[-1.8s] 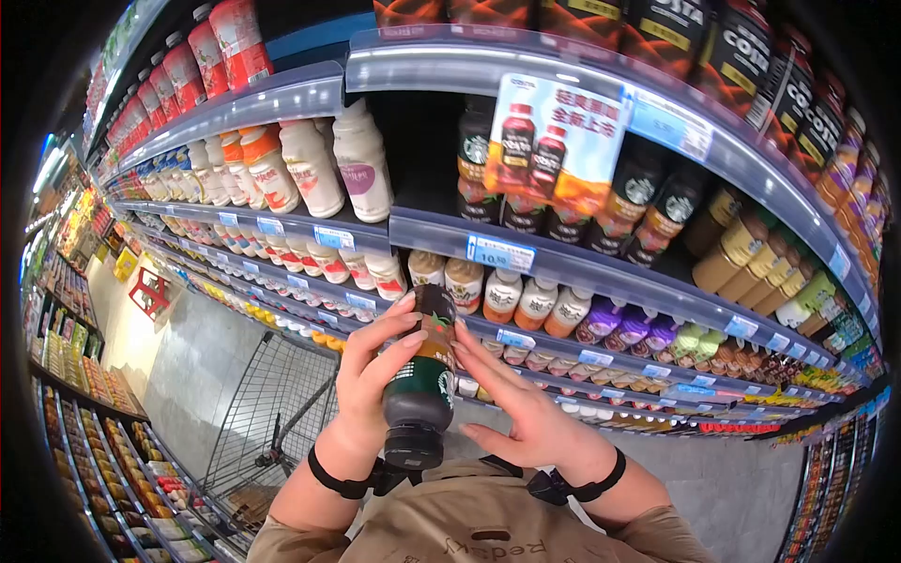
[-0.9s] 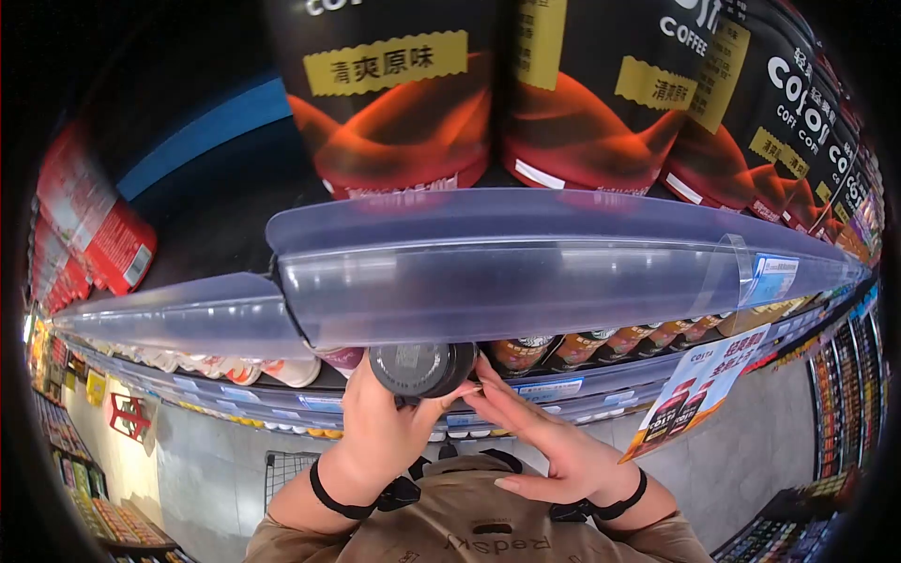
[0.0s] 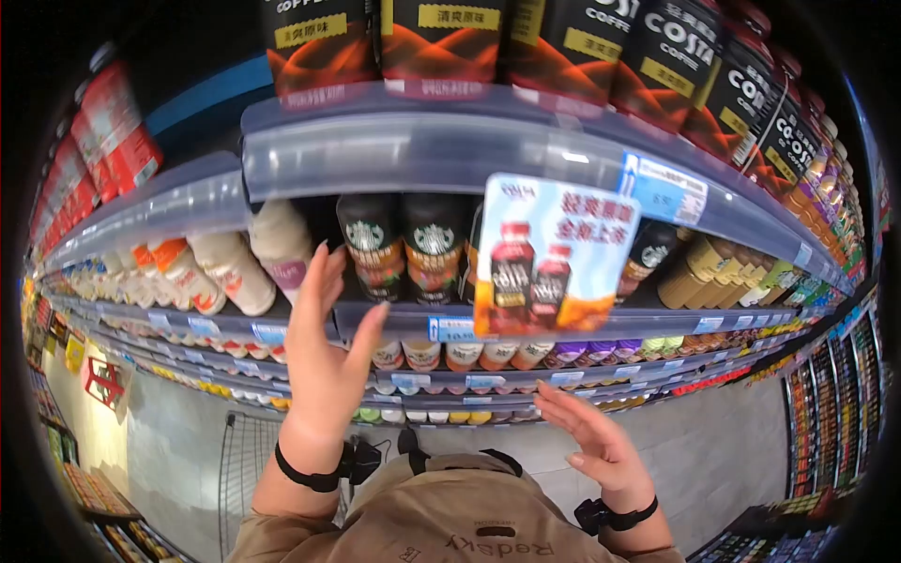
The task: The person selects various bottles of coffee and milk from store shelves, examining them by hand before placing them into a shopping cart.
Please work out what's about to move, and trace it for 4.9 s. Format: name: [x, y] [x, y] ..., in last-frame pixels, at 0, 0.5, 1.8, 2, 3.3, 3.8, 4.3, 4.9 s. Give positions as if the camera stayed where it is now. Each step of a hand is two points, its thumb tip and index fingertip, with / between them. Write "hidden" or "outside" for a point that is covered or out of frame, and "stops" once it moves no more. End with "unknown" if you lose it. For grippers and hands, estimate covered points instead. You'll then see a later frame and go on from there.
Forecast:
black Starbucks coffee bottle: hidden hidden hidden hidden [266, 538] [259, 546] outside outside
left hand: [379, 309]/[326, 247] [343, 515]/[339, 508] outside outside [263, 534]/[259, 536] [249, 549]/[249, 549] outside outside
right hand: [567, 461]/[557, 391] [561, 496]/[551, 496] outside outside [275, 539]/[265, 531] [270, 546]/[266, 538] outside outside

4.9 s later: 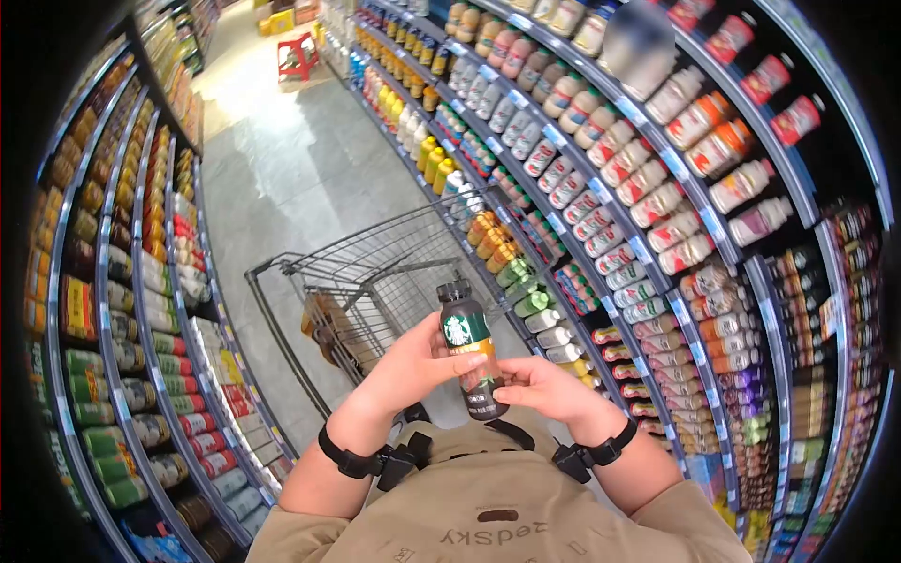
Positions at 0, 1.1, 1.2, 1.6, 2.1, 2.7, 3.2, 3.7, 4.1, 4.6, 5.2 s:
black Starbucks coffee bottle: [470, 352] [725, 402] [735, 409] [754, 402] [773, 289] [776, 249] [786, 246] stops
left hand: [478, 357]/[474, 321] [722, 434]/[730, 401] [734, 437]/[744, 406] [743, 406]/[770, 391] [768, 293]/[786, 276] [766, 252]/[780, 225] [782, 259]/[793, 229] [789, 253]/[792, 225] stops
right hand: [493, 396]/[468, 379] [713, 440]/[722, 409] [724, 443]/[736, 411] [742, 427]/[767, 390] [764, 335]/[779, 298] [770, 290]/[784, 261] [772, 290]/[787, 262] [774, 301]/[786, 271] [774, 327]/[787, 296] [771, 340]/[783, 312] [786, 320]/[797, 298]

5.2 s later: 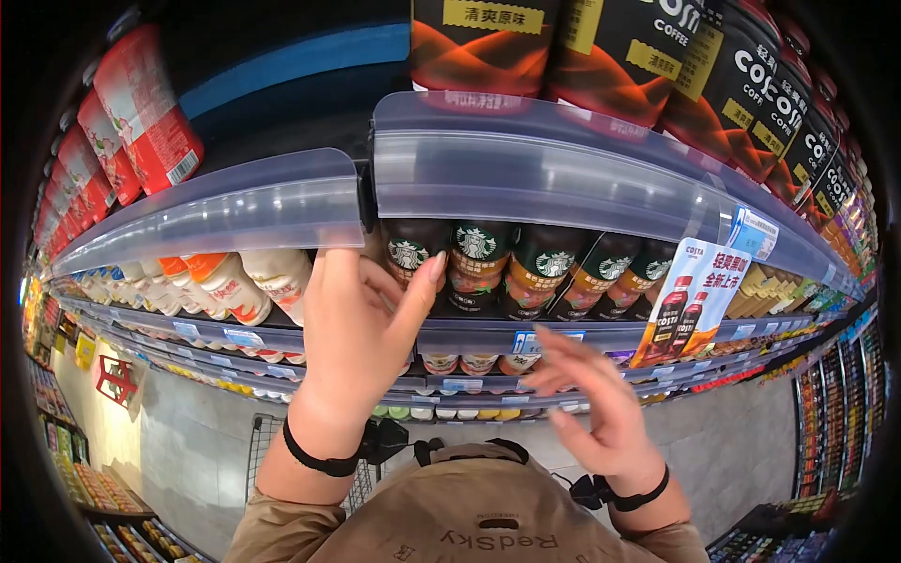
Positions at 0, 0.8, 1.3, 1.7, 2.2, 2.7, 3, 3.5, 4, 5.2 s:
black Starbucks coffee bottle: [414, 258] [412, 256] [410, 259] [415, 266] [423, 267] [422, 271] [425, 279] [423, 279] [423, 278] [423, 258]
left hand: [437, 272]/[379, 223] [433, 266]/[367, 206] [431, 257]/[369, 206] [425, 266]/[366, 214] [423, 304]/[377, 269] [427, 323]/[383, 299] [430, 320]/[384, 287] [435, 309]/[381, 242] [435, 299]/[388, 243] [444, 292]/[381, 239]
right hand: [555, 416]/[546, 350] [679, 317]/[712, 278] [678, 304]/[700, 270] [701, 309]/[730, 277] [668, 355]/[677, 336] [523, 342]/[499, 254] [478, 305]/[500, 204] [476, 232]/[493, 202] [510, 214]/[509, 212] [496, 231]/[499, 201]

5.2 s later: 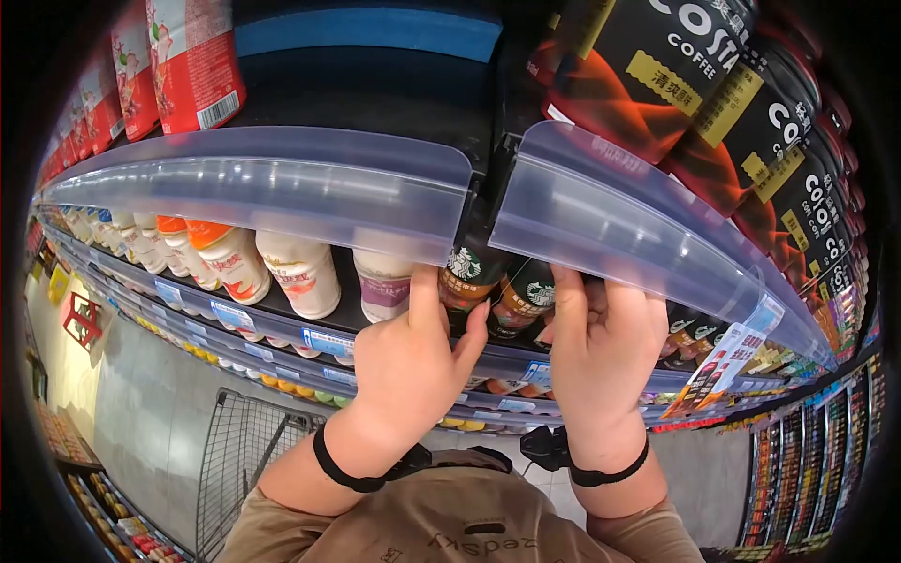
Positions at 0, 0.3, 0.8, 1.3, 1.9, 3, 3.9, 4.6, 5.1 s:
gray wire shopping cart: [253, 453] [253, 453] [253, 453] [253, 453] [253, 453] [253, 453] [253, 453] outside outside
left hand: [476, 313]/[426, 247] [478, 307]/[433, 267] [477, 301]/[431, 252] [486, 303]/[439, 258] [473, 325]/[429, 255] outside outside outside outside
right hand: [557, 269]/[569, 242] [557, 274]/[563, 245] [565, 278]/[568, 251] [569, 280]/[573, 259] [613, 405]/[600, 394] [761, 495]/[744, 491] outside outside outside

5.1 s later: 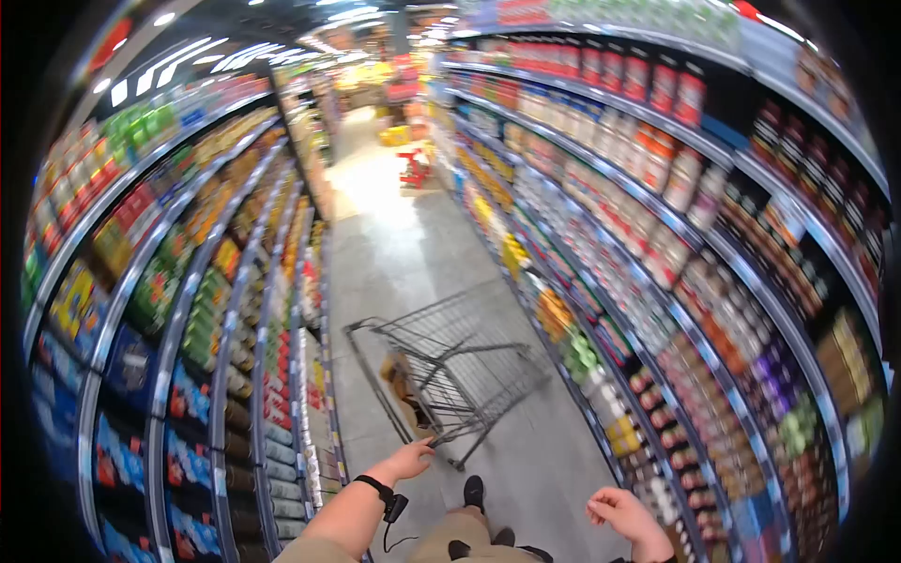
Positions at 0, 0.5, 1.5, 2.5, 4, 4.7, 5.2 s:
gray wire shopping cart: [443, 369] [486, 379] [521, 416] [508, 393] [499, 377] [499, 376] [490, 375]
left hand: [429, 467]/[435, 457] [464, 493]/[481, 469] [397, 460]/[409, 454] [386, 396]/[396, 393] [381, 338]/[389, 334] [383, 333]/[391, 332] [383, 343]/[392, 339]
right hand: [589, 505]/[589, 509] [584, 562]/outside [474, 540]/[481, 518] [447, 507]/[455, 491] [405, 438]/[410, 432] [407, 436]/[416, 430] [455, 464]/[463, 453]

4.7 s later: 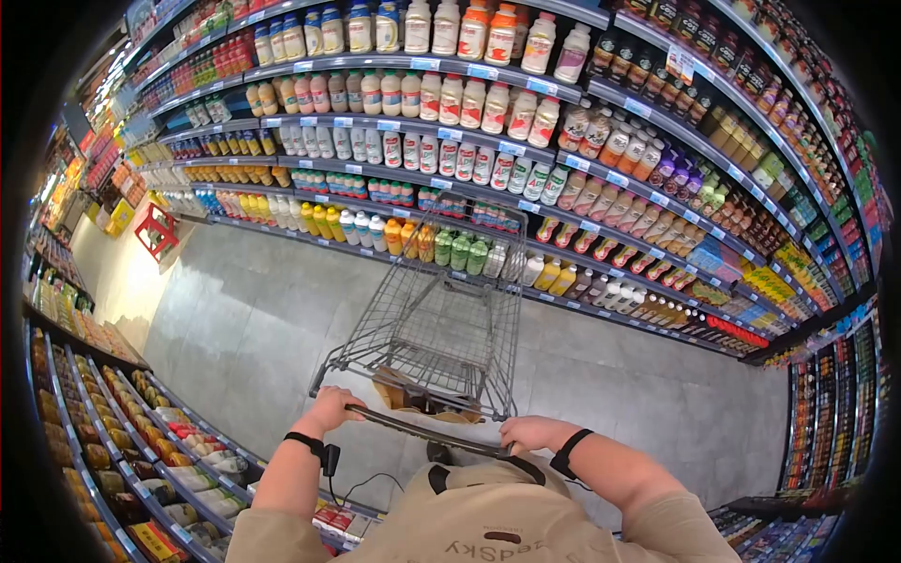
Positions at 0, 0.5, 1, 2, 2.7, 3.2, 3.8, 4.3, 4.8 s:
gray wire shopping cart: [439, 331] [427, 337] [424, 333] [426, 317] stops
white-capped milk coffee bottle: [574, 125] [574, 125] [574, 125] [574, 125] [574, 125] [577, 131] [588, 129] [591, 147] [601, 198]
left hand: [362, 421]/[363, 409] [372, 427]/[372, 414] [480, 456]/[482, 436] [567, 378]/[549, 365] [570, 188]/[564, 180] [578, 126]/[568, 119] [593, 130]/[590, 115] [599, 130]/[588, 122] [590, 185]/[583, 186]
right hand: [511, 458]/[504, 446] [574, 426]/[566, 413] [670, 449]/[665, 449] [685, 376]/[681, 376] [642, 203]/[634, 193] [617, 144]/[606, 123] [607, 145]/[595, 125] [597, 168]/[584, 151] [622, 205]/[602, 202]

